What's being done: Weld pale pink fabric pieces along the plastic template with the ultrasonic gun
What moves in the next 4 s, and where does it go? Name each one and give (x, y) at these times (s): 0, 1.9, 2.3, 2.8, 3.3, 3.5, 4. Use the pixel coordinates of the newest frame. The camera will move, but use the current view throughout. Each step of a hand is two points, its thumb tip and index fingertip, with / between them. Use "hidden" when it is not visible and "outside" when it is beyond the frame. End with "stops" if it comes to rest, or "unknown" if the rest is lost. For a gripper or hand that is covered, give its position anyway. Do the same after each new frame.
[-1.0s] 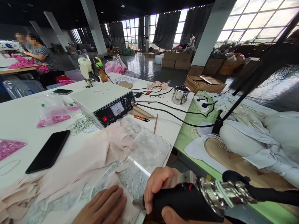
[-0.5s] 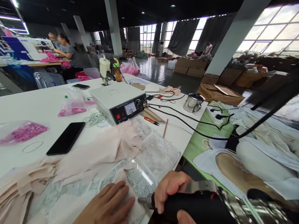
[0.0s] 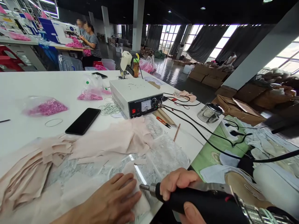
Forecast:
black ultrasonic welding gun: (201, 205) (204, 219) outside outside outside outside (178, 167)
pale pink fabric piece: (89, 197) (98, 193) (94, 198) (92, 199) (88, 197) stops
left hand: (135, 215)/(142, 196) (113, 198)/(130, 192) (131, 160)/(131, 166) (127, 196)/(134, 189) (124, 197)/(133, 182) (124, 198)/(132, 184) (124, 200)/(132, 187)
right hand: (190, 205)/(181, 191) (189, 212)/(175, 202) (194, 209)/(175, 204) outside/(182, 209) outside/(183, 223) outside/(185, 219) (161, 165)/(161, 154)

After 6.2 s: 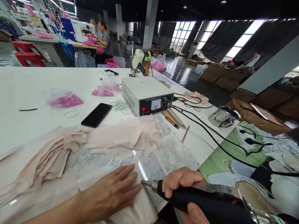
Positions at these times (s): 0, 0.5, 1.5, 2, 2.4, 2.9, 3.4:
black ultrasonic welding gun: hidden (203, 199) (189, 181) (185, 175) (184, 170) (180, 169) (182, 164)

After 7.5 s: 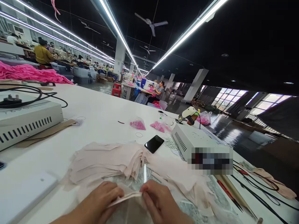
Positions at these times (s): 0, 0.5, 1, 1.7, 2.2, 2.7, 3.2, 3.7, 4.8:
pale pink fabric piece: (125, 204) (109, 157) (121, 148) (144, 152) stops
pale pink fabric piece: (180, 174) (180, 174) (180, 174) (200, 174) (203, 187) (208, 208) (192, 196) (196, 191) (195, 191)
left hand: (118, 204)/(121, 205) (107, 145)/(104, 154) (141, 158)/(140, 158) (169, 172)/(170, 166) unknown
right hand: (143, 193)/(140, 200) (134, 137)/(135, 135) (171, 156)/(169, 151) outside outside outside outside outside outside

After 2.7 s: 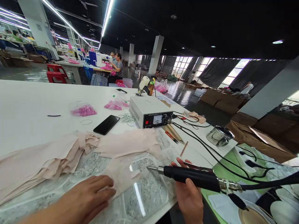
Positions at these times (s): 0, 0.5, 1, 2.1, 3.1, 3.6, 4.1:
black ultrasonic welding gun: (192, 177) (187, 185) (209, 185) (201, 170) (203, 166) (202, 163) (199, 162)
pale pink fabric piece: (112, 176) (114, 167) (117, 161) (128, 158) (126, 156) stops
left hand: (108, 200)/(109, 205) (113, 196)/(129, 189) (123, 188)/(140, 187) (145, 172)/(143, 179) (138, 178)/(151, 173) unknown
right hand: (188, 175)/(188, 164) (183, 181)/(176, 172) (205, 177)/(199, 170) (196, 168)/(191, 159) (200, 166)/(192, 159) (199, 165)/(192, 158) (197, 164)/(190, 156)

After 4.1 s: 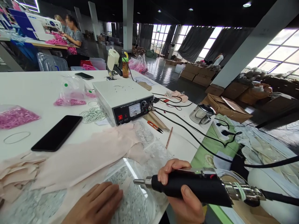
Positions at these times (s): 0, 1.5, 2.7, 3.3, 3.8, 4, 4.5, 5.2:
black ultrasonic welding gun: (192, 187) (180, 188) (169, 185) (167, 184) (171, 185) (173, 188) (171, 185) (170, 184)
pale pink fabric piece: (75, 198) (63, 213) (69, 213) stops
left hand: (109, 206)/(122, 197) (107, 209)/(121, 203) (109, 208)/(120, 203) (108, 207)/(122, 201) (109, 207)/(123, 200) (113, 206)/(126, 198) (115, 211)/(127, 198) (116, 214)/(128, 197)
right hand: (187, 185)/(176, 171) (182, 184)/(170, 172) (168, 182)/(160, 175) (166, 180)/(158, 173) (168, 181)/(160, 173) stops

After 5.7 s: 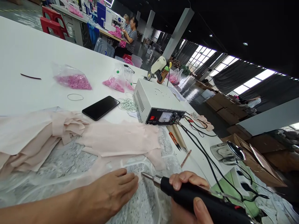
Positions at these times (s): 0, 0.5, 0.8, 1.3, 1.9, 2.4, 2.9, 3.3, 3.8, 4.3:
black ultrasonic welding gun: (202, 200) (210, 209) (208, 211) (204, 209) (195, 209) (195, 209) (204, 212) (203, 214) (203, 215) (213, 222)
left hand: (129, 199)/(142, 189) (131, 197)/(141, 188) (126, 200)/(138, 191) (119, 206)/(131, 194) (119, 204)/(132, 193) (119, 205)/(131, 194) (119, 203)/(132, 194) (120, 204)/(133, 194) (121, 203)/(133, 194) (100, 191)/(127, 193)
right hand: (199, 195)/(191, 184) (205, 202)/(197, 191) (202, 200)/(194, 189) (202, 203)/(192, 191) (194, 204)/(184, 191) (192, 201)/(184, 193) (202, 206)/(191, 194) (200, 206)/(189, 195) (199, 208)/(189, 197) (201, 210)/(194, 196)

